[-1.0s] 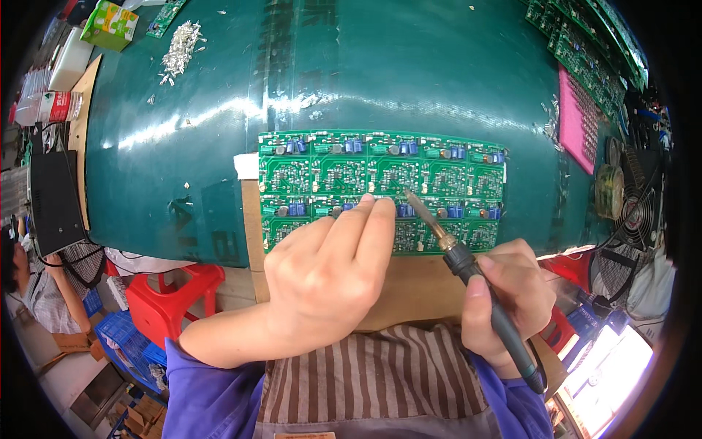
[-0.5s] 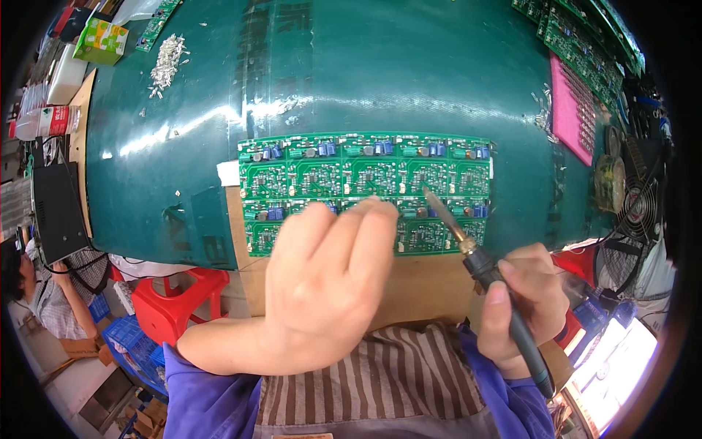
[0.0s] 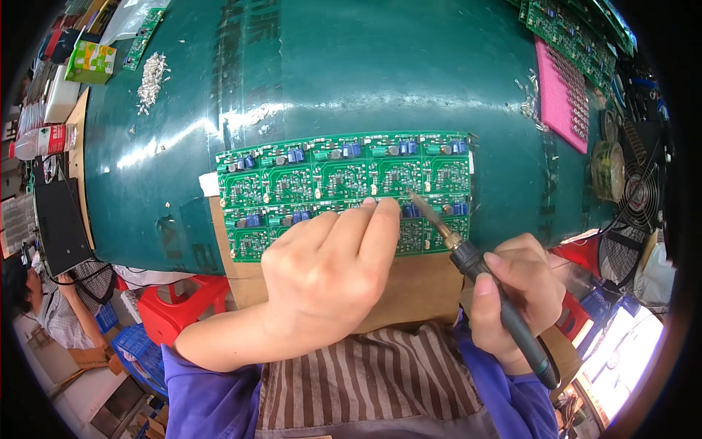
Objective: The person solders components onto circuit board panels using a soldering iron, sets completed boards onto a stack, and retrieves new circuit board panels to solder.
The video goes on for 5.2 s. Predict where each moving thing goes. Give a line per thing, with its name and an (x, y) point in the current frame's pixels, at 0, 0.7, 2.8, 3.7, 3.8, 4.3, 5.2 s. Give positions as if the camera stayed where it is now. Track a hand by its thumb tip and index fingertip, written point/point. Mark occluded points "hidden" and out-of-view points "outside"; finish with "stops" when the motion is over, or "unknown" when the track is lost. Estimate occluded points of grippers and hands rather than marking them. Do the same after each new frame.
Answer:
soldering iron: (483, 280) (486, 282) (488, 274) (506, 322) (504, 320) (500, 325) (465, 323)
solder wire: hidden hidden (268, 278) (288, 290) (288, 289) (289, 288) (259, 291)
left hand: (368, 219)/(383, 201) (370, 217)/(384, 202) (375, 258)/(389, 255) (413, 263)/(426, 259) (414, 259)/(426, 253) (416, 259)/(432, 251) (367, 263)/(381, 253)
right hand: (474, 275)/(490, 261) (477, 282)/(496, 269) (478, 272)/(496, 256) (501, 322)/(519, 308) (497, 320)/(517, 306) (493, 324)/(511, 311) (459, 324)/(474, 314)

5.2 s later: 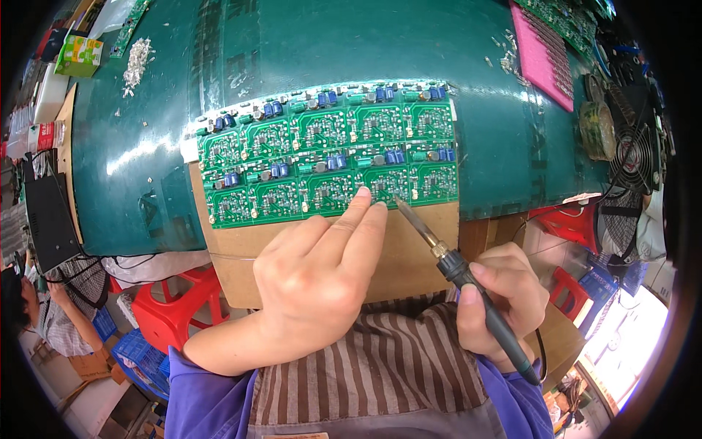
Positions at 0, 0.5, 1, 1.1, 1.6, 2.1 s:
soldering iron: (466, 283) (442, 294) (419, 292) (419, 291) (567, 234) (578, 221)
solder wire: (239, 258) (222, 256) (217, 258) (217, 258) hidden hidden
left hand: (353, 224)/(367, 209) (307, 238)/(317, 213) (307, 239)/(318, 215) (307, 242)/(320, 218) (301, 232)/(306, 217) (263, 225)/(262, 215)
right hand: (460, 285)/(476, 271) (436, 296)/(456, 280) (416, 295)/(428, 279) (415, 296)/(428, 279) (573, 230)/(579, 225) (578, 212)/(588, 202)

